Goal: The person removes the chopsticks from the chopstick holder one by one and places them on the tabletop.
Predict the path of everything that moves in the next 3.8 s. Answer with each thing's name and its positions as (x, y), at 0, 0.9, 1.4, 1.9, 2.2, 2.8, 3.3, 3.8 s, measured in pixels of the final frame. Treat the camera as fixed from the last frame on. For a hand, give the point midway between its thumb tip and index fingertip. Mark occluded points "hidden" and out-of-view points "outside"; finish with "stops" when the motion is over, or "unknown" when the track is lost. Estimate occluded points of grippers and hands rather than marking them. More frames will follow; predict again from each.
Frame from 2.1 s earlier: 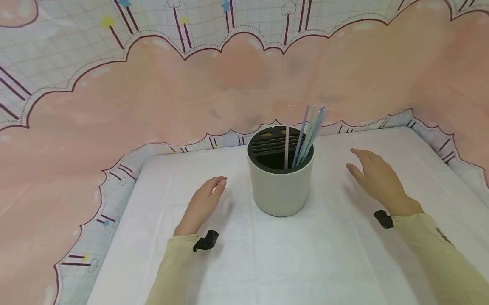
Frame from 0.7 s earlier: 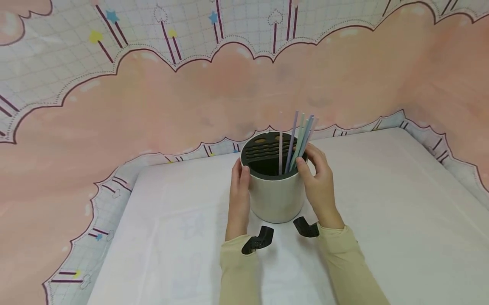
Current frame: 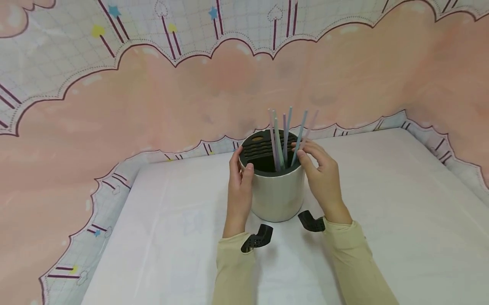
pink chopstick: (306, 138) (306, 141) (381, 127) (351, 139) (337, 155) (333, 173) (335, 185) (335, 189)
right hand: (292, 150) (287, 154) (358, 128) (338, 137) (327, 149) (324, 171) (326, 179) (323, 183)

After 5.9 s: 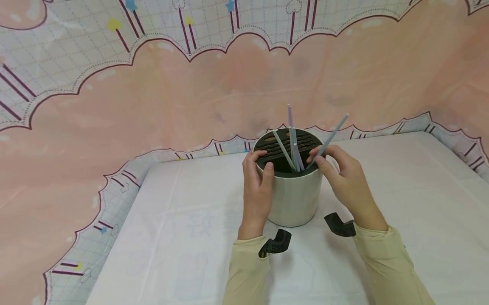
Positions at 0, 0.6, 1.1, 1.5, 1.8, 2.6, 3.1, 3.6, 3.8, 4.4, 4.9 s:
blue chopstick: (328, 141) (357, 131) (391, 126) (398, 131) (407, 134) (358, 157) (354, 174) (349, 185) (349, 188) (347, 192) (345, 195)
right hand: (309, 156) (331, 141) (369, 129) (393, 125) (409, 125) (350, 150) (347, 167) (342, 179) (340, 181) stops

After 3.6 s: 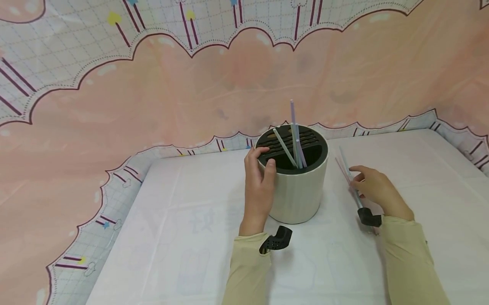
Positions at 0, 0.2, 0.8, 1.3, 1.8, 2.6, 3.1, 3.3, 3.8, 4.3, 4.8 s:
blue chopstick: (352, 184) (352, 186) (350, 191) (347, 193) stops
right hand: (345, 177) (343, 179) (339, 183) (340, 180) (340, 167) (338, 163) (335, 165) (333, 166) (331, 168) (329, 170) (329, 172)

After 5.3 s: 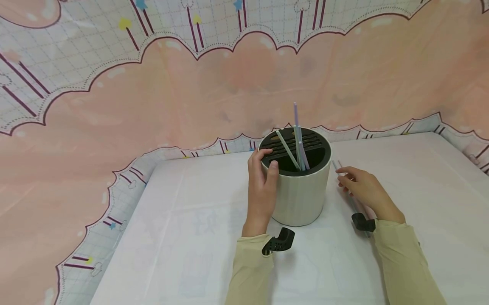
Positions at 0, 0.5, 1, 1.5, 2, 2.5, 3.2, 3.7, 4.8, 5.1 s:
purple chopstick: hidden hidden hidden hidden hidden hidden (304, 150) (333, 135) (401, 136) (367, 156)
right hand: (333, 175) (332, 175) (332, 174) (328, 173) (326, 154) (322, 145) (299, 164) (315, 151) (395, 128) (360, 149)

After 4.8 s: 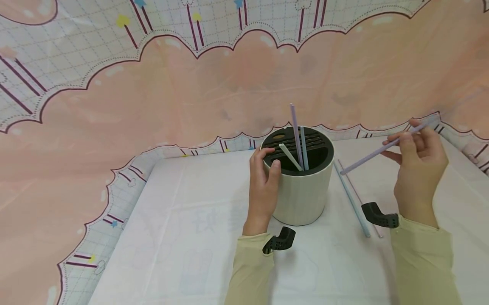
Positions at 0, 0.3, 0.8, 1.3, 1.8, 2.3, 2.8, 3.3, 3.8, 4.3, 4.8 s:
purple chopstick: (405, 136) (370, 154) (359, 169) (359, 189) (349, 163) stops
blue chopstick: (304, 148) (304, 148) (304, 148) (304, 148) (304, 148) (304, 148) (304, 148) (304, 148) (314, 142) (321, 137) (325, 134)
right hand: (398, 128) (361, 149) (348, 167) (342, 178) (343, 165) (342, 141) (326, 146) (302, 156) (301, 165) (310, 161) (311, 157)

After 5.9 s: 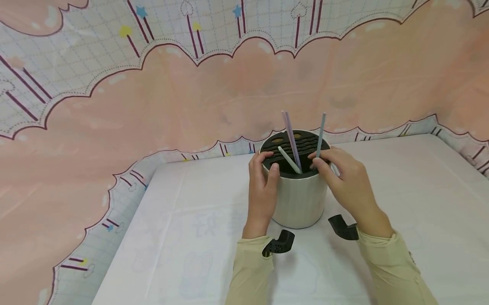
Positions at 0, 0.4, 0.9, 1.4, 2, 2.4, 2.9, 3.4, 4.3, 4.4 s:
blue chopstick: (321, 138) (323, 137) (346, 132) (360, 130) (360, 134) (364, 132) (365, 130) (360, 128) (364, 131) (359, 132)
right hand: (309, 161) (310, 154) (325, 143) (342, 137) (338, 143) (341, 141) (344, 137) (340, 135) (343, 139) (339, 141)

